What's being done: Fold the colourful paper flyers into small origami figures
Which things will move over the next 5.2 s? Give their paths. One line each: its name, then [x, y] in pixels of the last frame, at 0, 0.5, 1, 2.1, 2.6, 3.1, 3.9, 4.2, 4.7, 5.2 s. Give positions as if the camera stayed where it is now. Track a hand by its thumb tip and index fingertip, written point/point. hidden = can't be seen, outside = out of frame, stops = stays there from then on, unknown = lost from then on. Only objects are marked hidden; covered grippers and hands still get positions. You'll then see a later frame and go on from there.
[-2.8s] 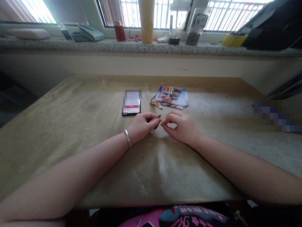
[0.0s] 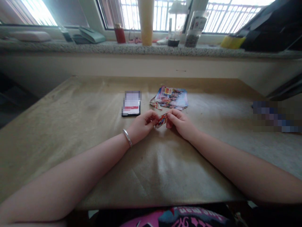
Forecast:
left hand: [159, 122]/[159, 121] [159, 122]/[158, 121] [159, 121]/[160, 121] [158, 117]/[155, 119] [157, 116]/[153, 116] [162, 119]/[158, 118] [161, 115]/[155, 118] [163, 119]/[156, 119] [160, 115]/[155, 118] [162, 117]/[155, 119]
right hand: [166, 113]/[167, 119] [164, 117]/[165, 120] [161, 119]/[166, 119] [162, 117]/[164, 119] [163, 117]/[169, 118] [160, 118]/[165, 117] [158, 118]/[159, 118] [158, 119]/[160, 118] [163, 115]/[163, 115] [158, 118]/[160, 119]

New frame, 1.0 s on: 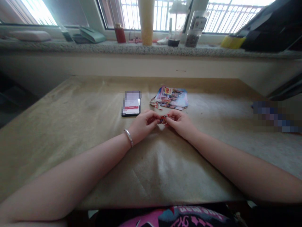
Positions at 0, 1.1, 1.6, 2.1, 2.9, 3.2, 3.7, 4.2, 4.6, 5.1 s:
left hand: [159, 121]/[160, 121] [158, 117]/[155, 119] [158, 116]/[153, 116] [162, 119]/[158, 118] [161, 115]/[155, 118] [163, 119]/[156, 119] [160, 115]/[155, 118] [162, 117]/[156, 119] [159, 116]/[154, 122] [158, 116]/[153, 122]
right hand: [161, 119]/[166, 119] [162, 117]/[164, 119] [164, 117]/[169, 118] [161, 118]/[165, 117] [158, 118]/[159, 118] [158, 119]/[160, 118] [163, 115]/[163, 115] [158, 118]/[160, 119] [160, 118]/[166, 120] [161, 117]/[168, 120]

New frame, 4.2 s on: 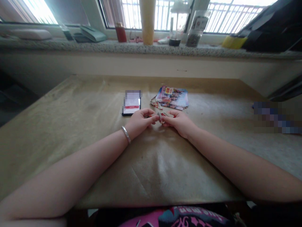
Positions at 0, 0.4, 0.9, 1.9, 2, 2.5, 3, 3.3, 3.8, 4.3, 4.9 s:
origami crane folded from a flyer: [160, 117] [160, 118] [160, 117] [160, 115] [160, 115] [160, 115] [159, 115] [160, 115] [161, 114] [160, 114] [160, 111]
left hand: [162, 117]/[156, 119] [160, 116]/[154, 121] [158, 116]/[153, 121] [158, 113]/[153, 120] [158, 113]/[153, 120] [160, 112]/[154, 119] [157, 112]/[154, 120] [159, 113]/[155, 120] [158, 112]/[156, 117] [156, 111]/[156, 117] [153, 109]/[152, 115]
right hand: [159, 118]/[160, 118] [160, 117]/[166, 120] [162, 117]/[168, 119] [164, 113]/[161, 115] [163, 113]/[161, 115] [164, 112]/[163, 113] [163, 111]/[161, 115] [164, 111]/[162, 115] [164, 111]/[162, 113] [164, 110]/[162, 113] [167, 108]/[164, 111]

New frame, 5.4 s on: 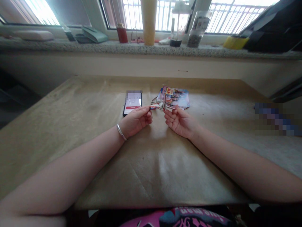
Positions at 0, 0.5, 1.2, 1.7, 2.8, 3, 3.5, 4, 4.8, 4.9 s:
origami crane folded from a flyer: [161, 106] [161, 107] [162, 111] [156, 102] [153, 92] [149, 91] [150, 91] [153, 89] stops
small origami figure with red and yellow print: [157, 105] [157, 105] [157, 105] [157, 105] [157, 105] [157, 105] [157, 105] [151, 100] [149, 97] [149, 97]
left hand: [151, 108]/[152, 111] [155, 112]/[155, 111] [157, 120]/[152, 127] stops

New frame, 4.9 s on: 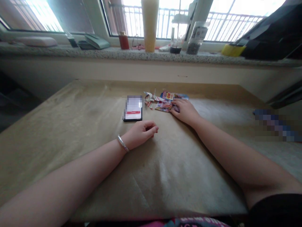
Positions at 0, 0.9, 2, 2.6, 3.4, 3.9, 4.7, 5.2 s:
colourful square paper flyer: [173, 103] [175, 103] [171, 134] [176, 142] [178, 145] [176, 143] [175, 143] [173, 144]
left hand: [158, 129]/[155, 135] [159, 128]/[155, 135] [160, 134]/[166, 128] [158, 138]/[164, 134] [161, 147]/[170, 141] [161, 143]/[169, 142] [161, 139]/[168, 138] [161, 140]/[168, 140]
right hand: [171, 110]/[171, 104] [177, 112]/[177, 114] [186, 136]/[181, 140] [194, 138]/[192, 141] [184, 130]/[183, 132] [181, 128]/[180, 130] [179, 128]/[178, 130] [178, 129]/[177, 130]

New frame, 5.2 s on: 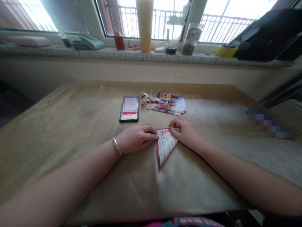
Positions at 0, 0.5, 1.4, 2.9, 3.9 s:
left hand: [154, 140]/[160, 140] [153, 140]/[159, 139] [154, 137]/[159, 138] [162, 147]/[161, 136] [162, 150]/[160, 140]
right hand: [171, 128]/[170, 129] [169, 139]/[165, 136] [169, 139]/[164, 135] [168, 144]/[166, 134] [173, 144]/[175, 135]

